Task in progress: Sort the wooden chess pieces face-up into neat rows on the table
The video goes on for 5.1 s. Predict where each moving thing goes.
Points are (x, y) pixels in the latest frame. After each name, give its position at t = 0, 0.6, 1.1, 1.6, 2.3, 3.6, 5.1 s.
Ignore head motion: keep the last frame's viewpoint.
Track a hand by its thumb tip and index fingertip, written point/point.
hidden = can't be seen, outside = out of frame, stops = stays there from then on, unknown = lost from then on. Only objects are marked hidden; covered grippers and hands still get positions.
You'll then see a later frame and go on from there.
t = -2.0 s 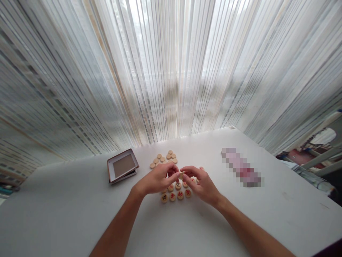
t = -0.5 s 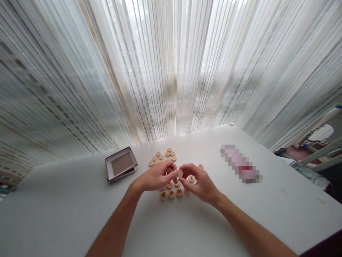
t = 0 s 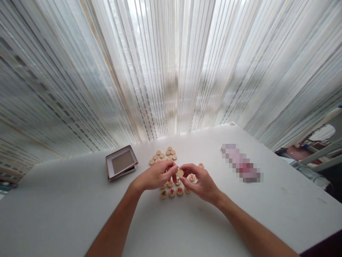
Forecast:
left hand: (181, 168)/(177, 177) (180, 170)/(179, 177) (179, 169)/(178, 178) (179, 172)/(176, 179) (183, 173)/(181, 173) (181, 168)/(183, 169) (188, 172)/(183, 173)
right hand: (181, 178)/(179, 170) (182, 178)/(179, 170) (182, 177)/(180, 169) (183, 176)/(180, 168) (184, 171)/(180, 168) (183, 176)/(183, 168) (182, 178)/(183, 173)

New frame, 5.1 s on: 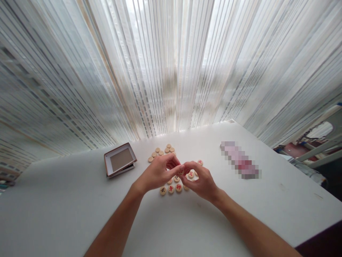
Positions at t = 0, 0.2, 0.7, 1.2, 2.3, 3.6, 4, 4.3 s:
round wooden chess piece with red character: (181, 170) (181, 170) (181, 170) (181, 170) (179, 172) (171, 167) (167, 169) (169, 171)
left hand: (187, 169)/(182, 170) (185, 168)/(182, 170) (182, 172)/(183, 169) (181, 173)/(181, 170) (179, 170)/(183, 171) (175, 168)/(173, 168) (171, 169)/(168, 170) (171, 170)/(170, 171)

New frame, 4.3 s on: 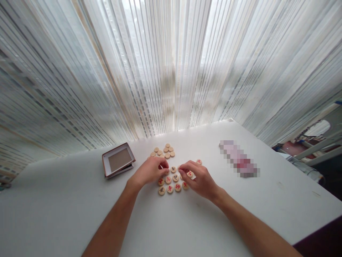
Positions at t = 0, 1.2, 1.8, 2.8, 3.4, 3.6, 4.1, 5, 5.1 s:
round wooden chess piece with red character: hidden hidden hidden (157, 161) (170, 167) (175, 170) stops
left hand: (169, 170)/(168, 171) (169, 169)/(169, 170) (165, 166)/(166, 165) (161, 161)/(159, 162) (173, 170)/(172, 167) (178, 175)/(178, 174) (179, 174)/(178, 179) (179, 175)/(178, 183) (179, 175)/(177, 184)

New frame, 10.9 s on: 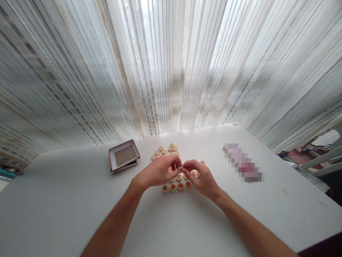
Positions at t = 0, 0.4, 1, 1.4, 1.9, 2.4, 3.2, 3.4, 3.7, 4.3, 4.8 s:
round wooden chess piece with red character: (180, 168) (167, 167) (160, 171) stops
round wooden chess piece with red character: (176, 153) (176, 153) (176, 153) (175, 154) (176, 154) (179, 148) (167, 172) (167, 177) (167, 182) (167, 189) (169, 187)
left hand: (182, 172)/(181, 170) (169, 170)/(171, 169) (161, 172)/(161, 170) (162, 171)/(162, 170) (162, 170)/(162, 169) (164, 167)/(163, 167) (169, 174)/(170, 171) (167, 179)/(169, 175) (165, 187)/(167, 183) (167, 195)/(169, 187) (168, 194)/(169, 183)
right hand: (183, 170)/(182, 167) (182, 171)/(181, 168) (176, 159)/(175, 157) (175, 155)/(176, 153) (175, 155)/(177, 153) (180, 151)/(177, 150) (169, 176)/(167, 168) (167, 183)/(166, 176) (167, 186)/(169, 182) (168, 187)/(170, 188) (171, 189)/(168, 185)

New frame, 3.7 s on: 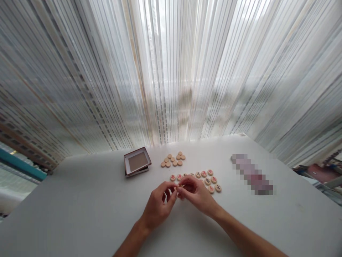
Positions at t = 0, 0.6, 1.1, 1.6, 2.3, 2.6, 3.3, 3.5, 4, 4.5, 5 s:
round wooden chess piece with red character: (178, 187) (178, 194) (179, 192) (180, 192) (179, 193) (180, 195) (180, 196) (180, 196) (180, 188) (213, 157) (210, 163)
left hand: (176, 192)/(178, 188) (178, 200)/(180, 192) (179, 198)/(180, 188) (178, 198)/(180, 189) (179, 199)/(180, 190) (180, 201)/(181, 193) (180, 203)/(182, 194) (179, 202)/(181, 193) (174, 195)/(174, 187) (165, 182)/(165, 180) (162, 181)/(163, 180)
right hand: (179, 189)/(180, 187) (179, 191)/(181, 193) (182, 193)/(179, 189) (182, 192)/(180, 190) (180, 193)/(182, 192) (181, 193)/(183, 195) (179, 195)/(184, 197) (179, 195)/(183, 196) (184, 191)/(182, 188) (213, 157)/(211, 155) (210, 162)/(209, 161)

